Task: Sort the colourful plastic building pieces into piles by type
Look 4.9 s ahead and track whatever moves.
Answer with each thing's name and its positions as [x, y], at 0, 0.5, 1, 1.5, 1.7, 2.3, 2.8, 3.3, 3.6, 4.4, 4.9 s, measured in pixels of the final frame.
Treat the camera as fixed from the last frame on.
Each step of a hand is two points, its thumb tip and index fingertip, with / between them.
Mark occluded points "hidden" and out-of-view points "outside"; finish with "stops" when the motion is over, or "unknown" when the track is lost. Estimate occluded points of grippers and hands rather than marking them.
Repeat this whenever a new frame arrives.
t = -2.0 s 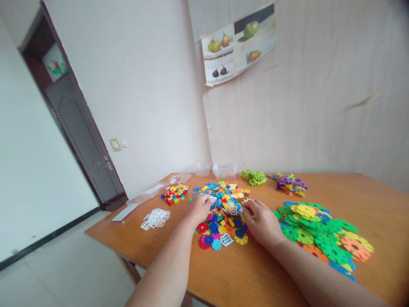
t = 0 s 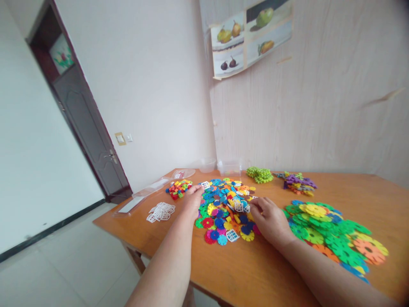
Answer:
white window-grid piece: [206, 185] [206, 185] [200, 185] [175, 198] [165, 203] [163, 208] hidden hidden hidden hidden hidden
yellow snowflake disc: hidden hidden hidden hidden hidden hidden hidden hidden hidden [210, 201] [232, 211]
right hand: [253, 206]/[250, 208] [253, 206]/[250, 209] [253, 206]/[250, 208] [252, 206]/[250, 208] [252, 206]/[250, 208] [253, 206]/[251, 208] [253, 206]/[251, 209] [253, 206]/[250, 208] [253, 206]/[250, 208] [254, 205]/[250, 207] [235, 221]/[232, 200]

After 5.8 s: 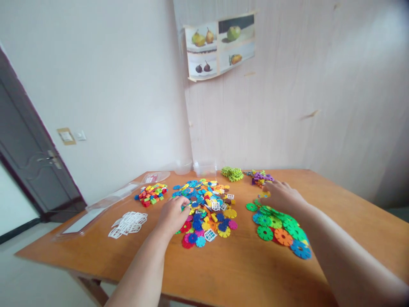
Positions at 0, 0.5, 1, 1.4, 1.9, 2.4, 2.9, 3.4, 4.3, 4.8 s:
yellow snowflake disc: [263, 195] [271, 199] [268, 203] hidden hidden hidden hidden hidden hidden hidden
yellow snowflake disc: hidden [188, 208] [191, 204] [204, 213] [216, 222] [263, 188] [269, 201] [269, 201] hidden hidden
left hand: [188, 207]/[190, 206] [190, 211]/[188, 207] [190, 203]/[188, 205] [202, 207]/[199, 205] [215, 217]/[210, 215] [201, 201]/[198, 205] [194, 201]/[191, 205] [196, 203]/[194, 205] [204, 212]/[204, 209] [211, 212]/[214, 202]
right hand: [260, 199]/[263, 193] [270, 204]/[273, 199] [263, 191]/[266, 188] [229, 210]/[225, 199] [215, 232]/[212, 216] [260, 191]/[260, 187] [275, 198]/[278, 200] [272, 196]/[276, 199] [242, 207]/[241, 208] [239, 211]/[238, 211]

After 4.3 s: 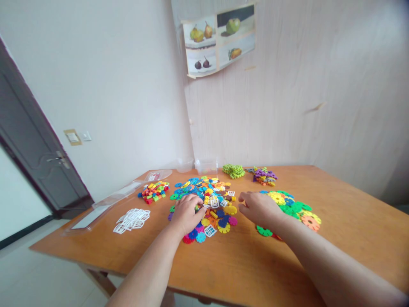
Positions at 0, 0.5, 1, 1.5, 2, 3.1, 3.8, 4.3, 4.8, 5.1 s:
small yellow block: hidden hidden [196, 201] [185, 196] [175, 194] hidden hidden hidden hidden hidden
left hand: [204, 208]/[204, 206] [211, 209]/[214, 199] [199, 202]/[203, 199] [189, 198]/[186, 188] [177, 195]/[174, 190] unknown
right hand: [241, 204]/[241, 204] [238, 208]/[238, 207] [231, 212]/[234, 216] [232, 215]/[237, 222] [229, 209]/[233, 220] [218, 216]/[224, 226] stops

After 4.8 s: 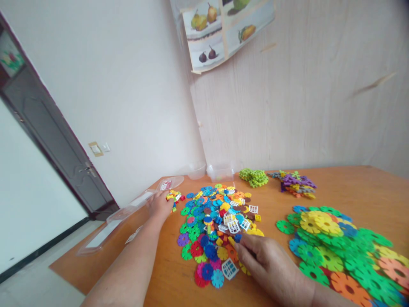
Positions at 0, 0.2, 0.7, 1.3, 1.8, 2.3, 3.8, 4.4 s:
left hand: [171, 198]/[171, 191] [179, 200]/[184, 195] [189, 194]/[192, 189] [205, 188]/[208, 195] [199, 185]/[208, 195] [191, 195]/[196, 197] [229, 215]/[230, 211] [228, 213]/[229, 210]

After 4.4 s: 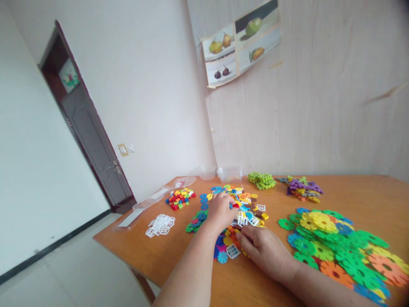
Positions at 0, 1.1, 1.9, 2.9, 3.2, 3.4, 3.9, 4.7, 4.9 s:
left hand: [234, 208]/[235, 206] [178, 194]/[178, 194] [177, 197]/[177, 196] unknown

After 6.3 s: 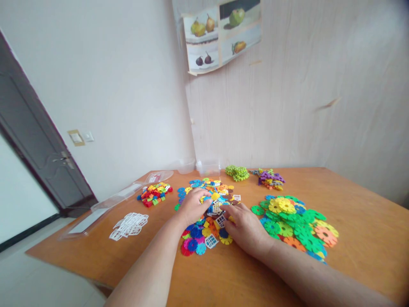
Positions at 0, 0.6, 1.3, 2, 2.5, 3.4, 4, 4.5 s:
white window-grid piece: [217, 207] [223, 211] [200, 193] [174, 190] [148, 209] hidden hidden hidden
left hand: [211, 200]/[212, 197] [221, 209]/[223, 208] [197, 194]/[197, 193] [171, 192]/[172, 191] [143, 212]/[145, 210] unknown
right hand: [229, 220]/[220, 211] [229, 213]/[225, 211] [229, 213]/[225, 208] [229, 212]/[225, 208] [229, 212]/[225, 209] [230, 212]/[227, 211] [240, 205]/[235, 199] [244, 209]/[238, 199]

